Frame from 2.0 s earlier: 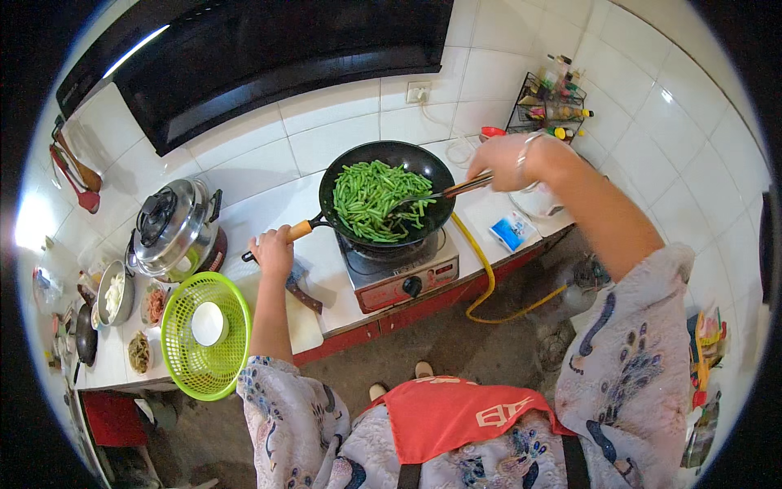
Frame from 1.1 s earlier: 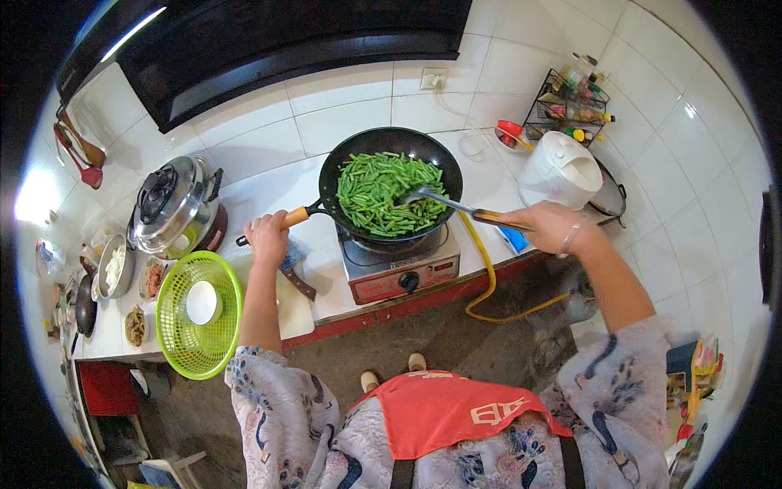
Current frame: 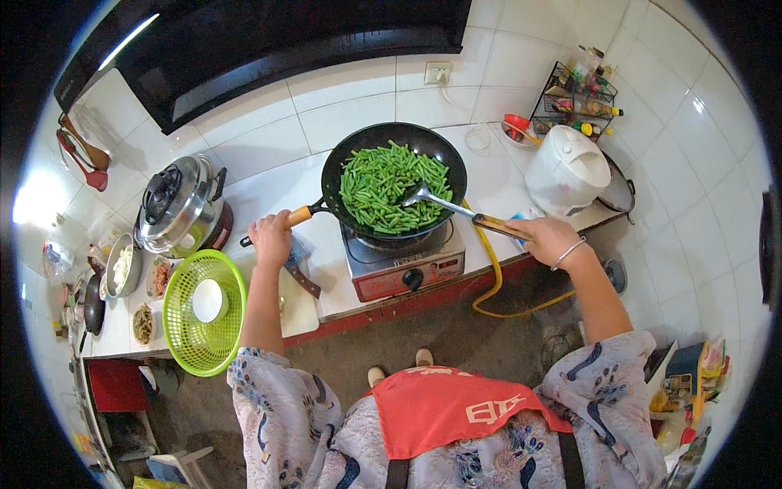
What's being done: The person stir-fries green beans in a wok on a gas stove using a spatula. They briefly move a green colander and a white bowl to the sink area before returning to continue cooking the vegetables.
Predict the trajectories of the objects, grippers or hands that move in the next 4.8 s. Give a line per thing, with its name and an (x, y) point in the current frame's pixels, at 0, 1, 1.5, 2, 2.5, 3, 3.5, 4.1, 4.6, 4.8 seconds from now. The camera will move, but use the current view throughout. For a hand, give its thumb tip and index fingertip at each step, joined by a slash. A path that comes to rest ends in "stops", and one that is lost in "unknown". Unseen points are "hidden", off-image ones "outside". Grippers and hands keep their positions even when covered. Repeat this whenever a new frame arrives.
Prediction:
metal spatula with wooden handle: (472, 215) (473, 219) (473, 219) (473, 219) (473, 219) (473, 219) (473, 219) (471, 215) (484, 157) (474, 142)
right hand: (528, 243)/(511, 226) (410, 282)/(415, 295) (514, 240)/(525, 228) (497, 251)/(506, 241) (415, 280)/(423, 293) (420, 274)/(427, 282) (423, 273)/(431, 282) (521, 243)/(517, 212) (540, 179)/(533, 168) (517, 158)/(507, 149)

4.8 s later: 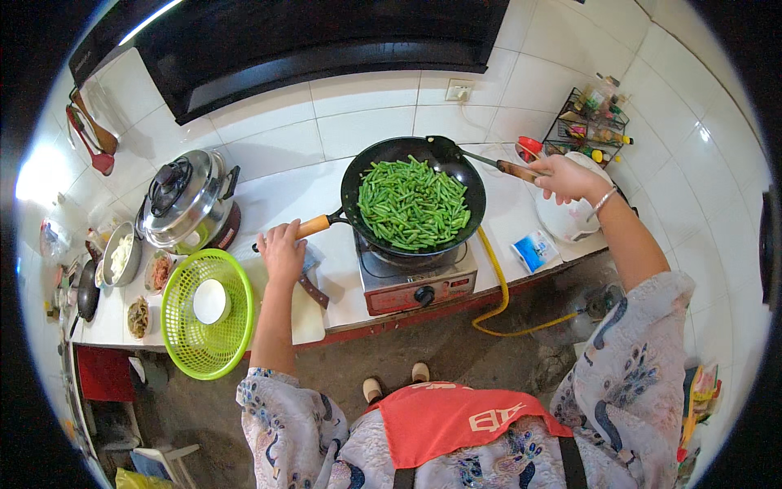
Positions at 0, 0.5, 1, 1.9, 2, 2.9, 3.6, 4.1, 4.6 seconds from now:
metal spatula with wooden handle: (496, 164) (431, 199) (510, 230) (474, 182) (483, 181) (478, 212) (485, 178) (477, 183) (438, 163)
cut green beans: (412, 203) (411, 209) (409, 209) (406, 201) (405, 202) (411, 208) (404, 195) (397, 197) (402, 209)
left hand: (303, 244)/(297, 222) (297, 248)/(291, 226) (303, 242)/(300, 221) (304, 241)/(302, 220) (301, 245)/(298, 224) (309, 238)/(307, 217) (309, 239)/(312, 217) (292, 239)/(291, 224) (296, 235)/(294, 219)
right hand: (539, 184)/(529, 174) (490, 192)/(449, 197) (581, 225)/(562, 226) (522, 196)/(511, 187) (541, 193)/(524, 177) (554, 217)/(515, 208) (544, 180)/(533, 177) (530, 195)/(519, 181) (496, 166)/(469, 159)

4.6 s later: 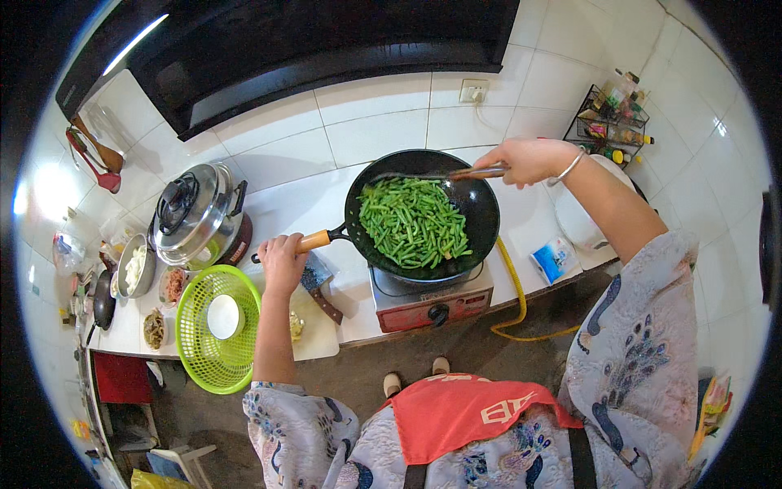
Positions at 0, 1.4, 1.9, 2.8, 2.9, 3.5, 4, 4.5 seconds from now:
metal spatula with wooden handle: (447, 176) (496, 189) (476, 159) (484, 270) (473, 254) (457, 216) (483, 261) (517, 220)
cut green beans: (413, 222) (412, 215) (410, 221) (416, 239) (418, 230) (413, 222) stops
right hand: (509, 180)/(480, 172) (538, 190)/(551, 198) (529, 167)/(517, 153) (556, 273)/(545, 268) (531, 265)/(525, 259) (504, 247)/(473, 225) (538, 299)/(508, 278) (555, 248)/(542, 238)

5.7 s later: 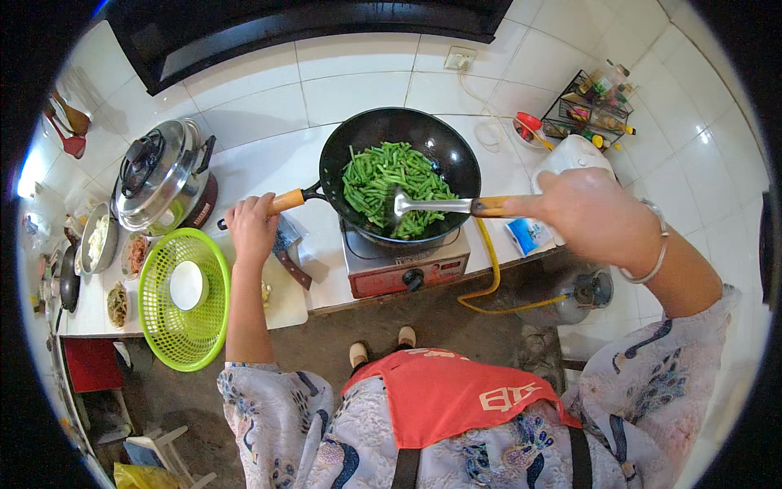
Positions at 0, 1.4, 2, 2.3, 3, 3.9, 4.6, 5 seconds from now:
metal spatula with wooden handle: (469, 207) (477, 170) (417, 160) (488, 208) (496, 160) (473, 125) (506, 206) (456, 211)
cut green beans: (395, 187) (382, 177) (387, 188) (394, 191) (387, 177) (388, 181) (389, 194) (394, 188)
right hand: (550, 216)/(511, 204) (538, 188)/(518, 167) (492, 168)/(457, 161) (576, 221)/(538, 208) (561, 171)/(552, 166) (528, 143)/(508, 127) (601, 228)/(564, 212) (527, 227)/(519, 221)

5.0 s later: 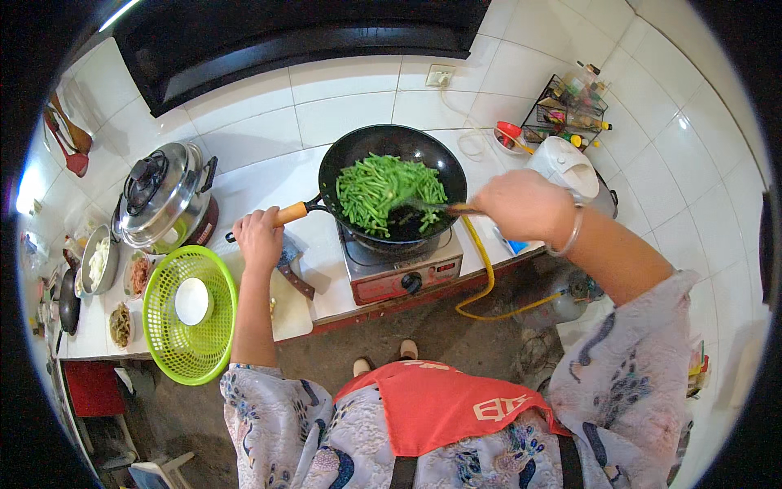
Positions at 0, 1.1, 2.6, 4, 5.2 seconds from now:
metal spatula with wooden handle: (444, 208) (466, 136) (438, 149) (465, 225) (441, 239)
cut green beans: (387, 192) (378, 196) (381, 182) (384, 192) (366, 189)
left hand: (278, 229)/(276, 210) (275, 234)/(271, 216) (275, 232)/(271, 213) (274, 232)/(270, 213) (208, 349)/(205, 345)
right hand: (508, 214)/(501, 211) (518, 146)/(497, 135) (508, 166)/(476, 152) (516, 265)/(493, 243) (306, 324)/(292, 311)

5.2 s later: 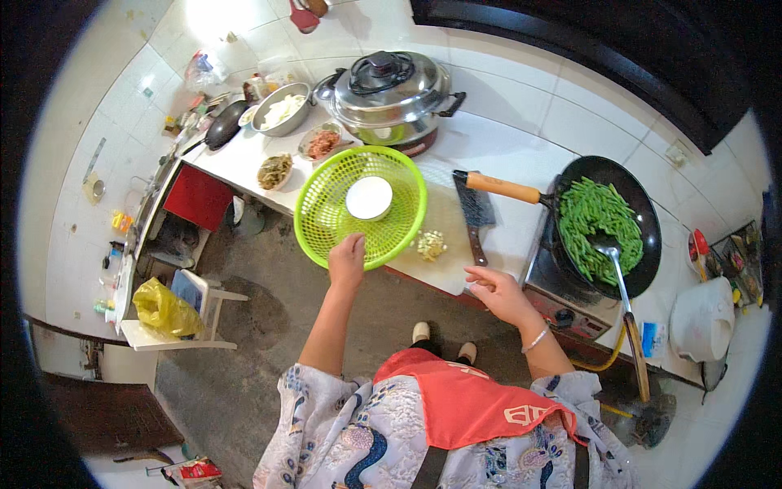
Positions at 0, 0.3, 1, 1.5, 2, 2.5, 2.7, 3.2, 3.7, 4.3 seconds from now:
green plastic colander: (360, 208) (361, 206) (366, 215) (281, 225) (188, 219) (187, 199) (190, 185) (222, 200) (316, 281) (372, 282)
small white bowl: (369, 198) (369, 198) (376, 202) (269, 213) (172, 218) (165, 201) (170, 188) (202, 183) (302, 209) (389, 179)
left hand: (362, 241)/(361, 236) (317, 237)/(306, 227) (372, 219)/(379, 214) (280, 240)/(289, 228) (186, 238)/(191, 235) (175, 222)/(180, 219) (179, 209)/(184, 206) (212, 193)/(223, 186) (306, 215)/(323, 215) (385, 188)/(392, 191)
right hand: (472, 288)/(468, 268) (419, 239)/(426, 239) (410, 258)/(411, 257) (331, 257)/(336, 249) (220, 231)/(223, 231) (211, 212)/(215, 210) (210, 201)/(215, 199) (230, 244)/(240, 240) (301, 334)/(317, 332) (342, 342)/(359, 344)

